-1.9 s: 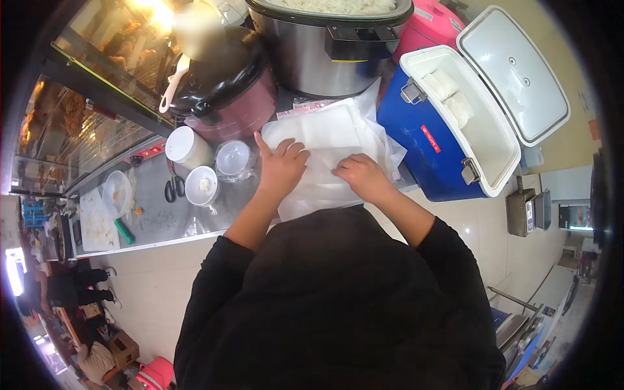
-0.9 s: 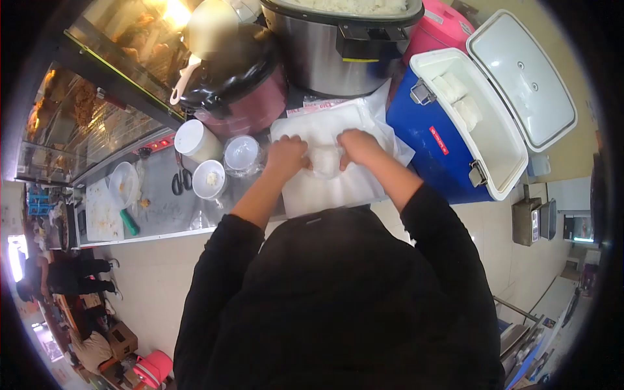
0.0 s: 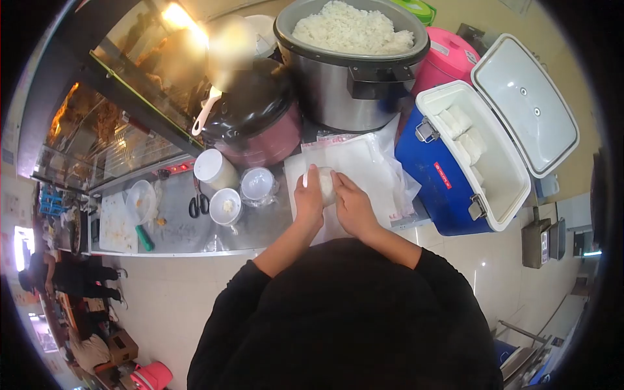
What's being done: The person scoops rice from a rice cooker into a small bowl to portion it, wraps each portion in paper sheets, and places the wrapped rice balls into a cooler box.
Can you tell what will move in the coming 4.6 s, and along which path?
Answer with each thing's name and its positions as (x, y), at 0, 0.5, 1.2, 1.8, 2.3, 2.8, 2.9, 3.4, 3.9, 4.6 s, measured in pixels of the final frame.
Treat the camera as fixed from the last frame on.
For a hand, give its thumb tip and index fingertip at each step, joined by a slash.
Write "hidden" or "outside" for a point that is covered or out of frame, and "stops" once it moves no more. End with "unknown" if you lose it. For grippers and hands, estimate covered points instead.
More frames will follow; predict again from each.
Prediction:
paper-wrapped rice ball: (324, 184) (325, 189) (332, 200) (499, 173) (456, 187) (443, 191) (447, 191) (454, 152) stops
small plastic-lined bowl: (257, 184) (257, 184) (257, 184) (257, 184) (257, 184) (257, 184) (257, 184) (257, 184) (257, 184) (279, 185)
white rice paddle: hidden hidden hidden hidden hidden hidden hidden hidden (359, 48) (337, 23)
left hand: (311, 165)/(317, 171) (315, 172)/(327, 175) (316, 190)/(325, 177) (345, 217)/(341, 180) (438, 199)/(418, 164) (431, 204)/(411, 176) (423, 206)/(405, 176) (291, 209)/(277, 199) (258, 198)/(269, 211) (267, 194)/(270, 189)
right hand: (338, 194)/(335, 174) (342, 182)/(342, 175) (338, 207)/(340, 192) (509, 181)/(508, 160) (468, 194)/(467, 191) (456, 189)/(454, 187) (458, 186)/(459, 185) (473, 130)/(473, 133) (375, 36)/(376, 35) (356, 23)/(341, 22)

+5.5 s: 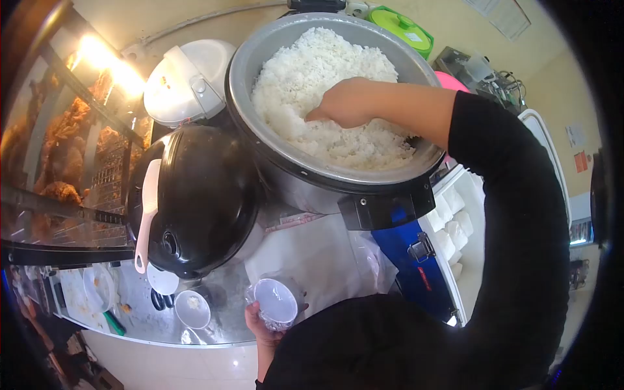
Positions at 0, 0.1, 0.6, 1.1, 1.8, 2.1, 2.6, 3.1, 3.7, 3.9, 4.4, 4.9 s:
molded portion of white rice: hidden hidden (368, 148) (370, 60) (187, 217) (186, 217) (180, 242) (255, 160) (359, 70) (355, 82) (358, 62) (346, 58)
small plastic-lined bowl: (275, 301) (271, 302) (221, 258) (348, 80) (181, 218) (180, 217) (174, 238) (246, 161) (344, 93) (331, 101) (342, 76) (325, 75)
white rice paddle: (293, 121) (309, 128) (371, 144) (380, 45) (313, 77) (311, 88) (317, 118) (365, 136) (367, 73) (356, 90) (375, 71) (344, 71)
left hand: (253, 304)/(273, 283) (248, 305)/(273, 281) (173, 276)/(214, 216) (328, 56)/(340, 55) (135, 271)/(148, 213) (135, 266)/(147, 213) (130, 289)/(138, 233) (179, 180)/(239, 133) (329, 72)/(334, 61) (336, 74)/(321, 57) (322, 51)/(353, 40) (331, 47)/(311, 33)
right hand: (340, 117)/(310, 120) (346, 124)/(320, 126) (387, 139)/(378, 144) (422, 52)/(392, 27) (346, 78)/(319, 75) (339, 82)/(317, 84) (339, 124)/(322, 126) (386, 138)/(386, 139) (428, 125)/(397, 73) (421, 146)/(388, 95) (417, 94)/(385, 73) (401, 100)/(360, 73)

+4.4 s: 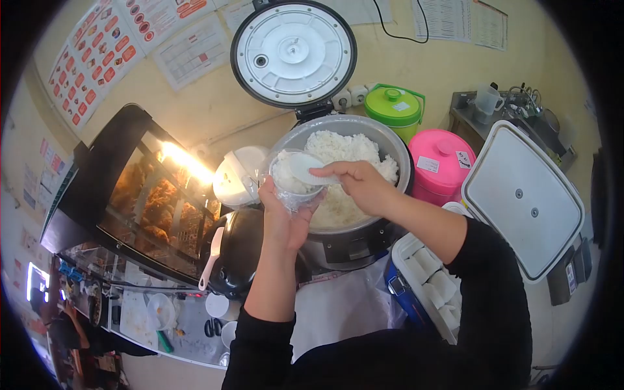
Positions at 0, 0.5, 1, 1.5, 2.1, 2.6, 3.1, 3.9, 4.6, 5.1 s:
white wrapping paper sheet: (333, 310) (333, 310) (333, 310) (333, 310) (333, 310) (330, 323) (333, 326) (333, 316) stops
molded portion of white rice: (292, 172) (295, 167) (288, 222) (288, 324) (311, 327) (325, 328) stops
small plastic-lined bowl: (295, 177) (294, 177) (289, 223) (292, 318) (332, 324) (287, 325) (258, 318) stops
white rice paddle: (310, 170) (303, 172) (377, 202) hidden hidden hidden hidden hidden hidden hidden
left hand: (271, 174)/(293, 159) (280, 167)/(281, 156) (261, 226)/(272, 203) (263, 322)/(287, 312) (332, 340)/(334, 320) (284, 329)/(278, 315) (312, 356)/(311, 343) (323, 347)/(331, 339) (327, 314)/(313, 292) (323, 296)/(324, 287)
right hand: (339, 173)/(314, 169) (341, 178)/(310, 171) (356, 164)/(343, 157) (350, 354)/(346, 349) (349, 361)/(346, 349) (350, 358)/(351, 356) (351, 347)/(354, 345) (352, 300)/(352, 295) (331, 301)/(341, 293) (330, 297)/(336, 292)

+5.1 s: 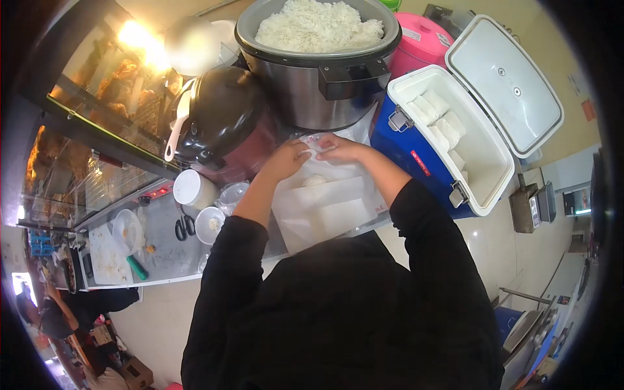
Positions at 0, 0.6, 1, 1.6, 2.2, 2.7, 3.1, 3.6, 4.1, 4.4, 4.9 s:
paper-wrapped rice ball: (438, 138) (438, 138) (438, 138) (438, 138) (438, 138) (438, 138) (438, 138) (438, 138) (438, 138) (451, 168) (448, 180)
white wrapping paper sheet: (319, 190) (318, 193) (318, 195) (317, 190) (312, 192) (311, 194) (318, 202) (499, 156) (483, 149) (473, 151) (460, 170)
molded portion of white rice: (315, 182) (317, 189) (318, 194) (315, 189) (310, 191) (309, 193) (316, 201) (491, 155) (477, 150) (469, 152) (458, 171)
left hand: (308, 156)/(307, 147) (292, 194)/(297, 189) (297, 211)/(303, 204) (298, 195)/(296, 185) (296, 175)/(307, 181) (294, 185)/(308, 184) (305, 191)/(310, 185) (319, 200)/(315, 189) (457, 159)/(468, 150) (455, 181)/(448, 180) (465, 166)/(461, 162)
right hand: (316, 157)/(320, 154) (352, 185)/(345, 185) (347, 201)/(339, 197) (337, 186)/(335, 174) (329, 194)/(322, 178) (308, 202)/(319, 178) (314, 218)/(315, 192) (491, 177)/(491, 140) (482, 156)/(481, 140) (473, 158)/(473, 141) (456, 164)/(453, 164)

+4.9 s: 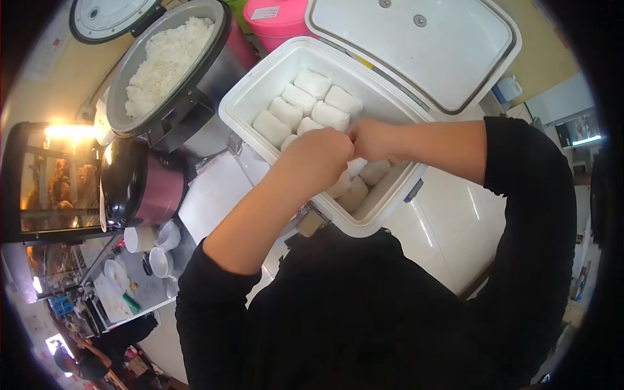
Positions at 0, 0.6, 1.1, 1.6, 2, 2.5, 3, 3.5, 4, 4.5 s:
paper-wrapped rice ball: (336, 181) (316, 132) (316, 132) (316, 132) (316, 132) hidden hidden hidden hidden hidden
white wrapping paper sheet: (357, 162) (324, 114) (324, 114) (324, 114) (324, 114) hidden hidden hidden hidden hidden
molded portion of white rice: (357, 162) (324, 114) (324, 114) (324, 114) (324, 114) hidden hidden hidden hidden hidden
small plastic-lined bowl: (168, 235) (168, 235) (168, 235) (170, 236) (198, 257) (201, 252) (186, 251) stops
white rice paddle: hidden hidden (130, 110) (174, 93) (133, 59) (140, 73) hidden hidden hidden hidden
left hand: (342, 165)/(338, 160) (203, 243)/(206, 231) (170, 253)/(178, 251) (171, 240)/(175, 240) (190, 265)/(199, 263) (200, 261)/(201, 258) (188, 258)/(181, 254) stops
right hand: (346, 157)/(349, 154) (341, 151)/(349, 141) (137, 85)/(136, 82) (185, 82)/(184, 76) (148, 55)/(138, 54) (151, 58)/(143, 66) (147, 69)/(138, 78) stops

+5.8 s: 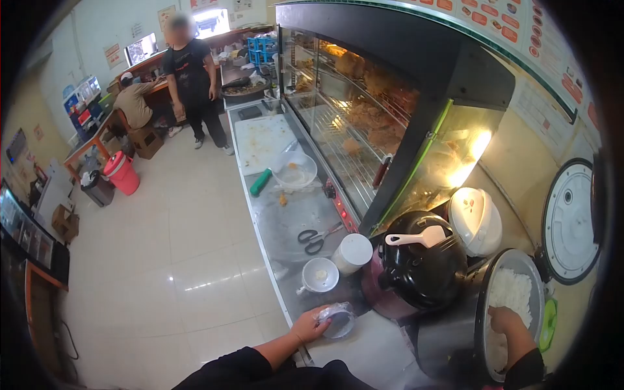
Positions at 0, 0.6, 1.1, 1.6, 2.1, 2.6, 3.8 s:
small plastic-lined bowl: (336, 321) (336, 321) (336, 320) (335, 320) (316, 318) (315, 321) (310, 320)
white rice paddle: hidden hidden hidden hidden (521, 285) (507, 292) (487, 294)
left hand: (329, 321)/(331, 308) (329, 322)/(330, 308) (332, 322)/(333, 306) (327, 321)/(329, 308) (309, 318)/(305, 309) (308, 320)/(303, 311) (301, 316)/(298, 308)
right hand: (496, 321)/(490, 311) (509, 312)/(512, 298) (495, 320)/(494, 311) (492, 333)/(489, 316) (520, 303)/(522, 288) (508, 311)/(512, 293) (488, 312)/(487, 299)

